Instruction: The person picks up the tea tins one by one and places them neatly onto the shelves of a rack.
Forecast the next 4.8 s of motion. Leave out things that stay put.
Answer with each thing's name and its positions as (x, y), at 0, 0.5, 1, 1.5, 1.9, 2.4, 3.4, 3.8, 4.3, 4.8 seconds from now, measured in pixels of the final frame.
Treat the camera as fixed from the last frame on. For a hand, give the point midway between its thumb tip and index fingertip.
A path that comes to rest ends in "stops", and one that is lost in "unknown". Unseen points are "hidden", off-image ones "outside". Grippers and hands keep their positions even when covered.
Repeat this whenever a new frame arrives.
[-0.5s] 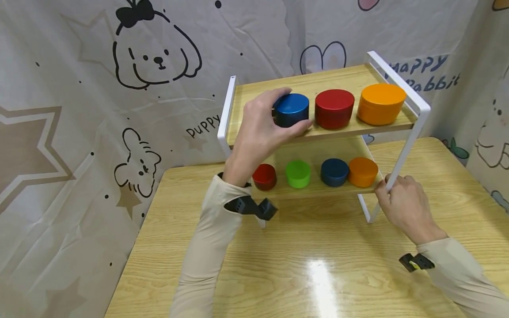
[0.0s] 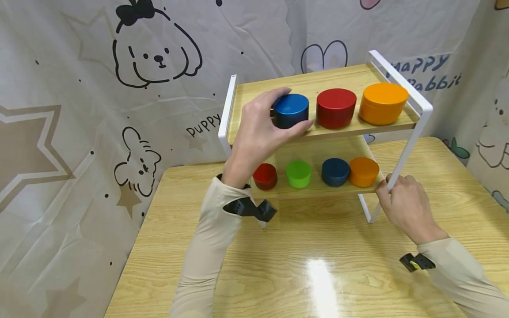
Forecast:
lime green round tea tin: hidden hidden hidden (222, 209) (222, 209) (222, 209) (220, 207) (220, 207) (219, 205) (219, 194)
left hand: (299, 108) (295, 108) (282, 116) (247, 133) (204, 158) (218, 187) (224, 205) (225, 205) (223, 202) (223, 190)

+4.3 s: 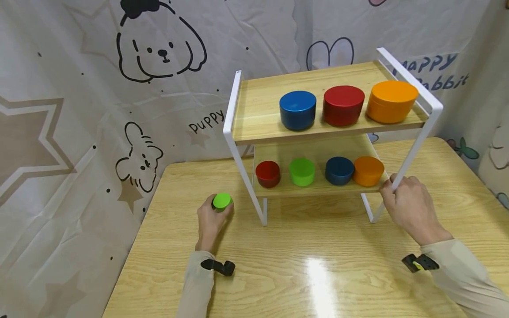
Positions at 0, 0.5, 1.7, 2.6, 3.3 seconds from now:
lime green round tea tin: (222, 202) (222, 191) (216, 162) (233, 145) (248, 132)
left hand: (225, 199) (225, 187) (219, 152) (235, 136) (247, 124)

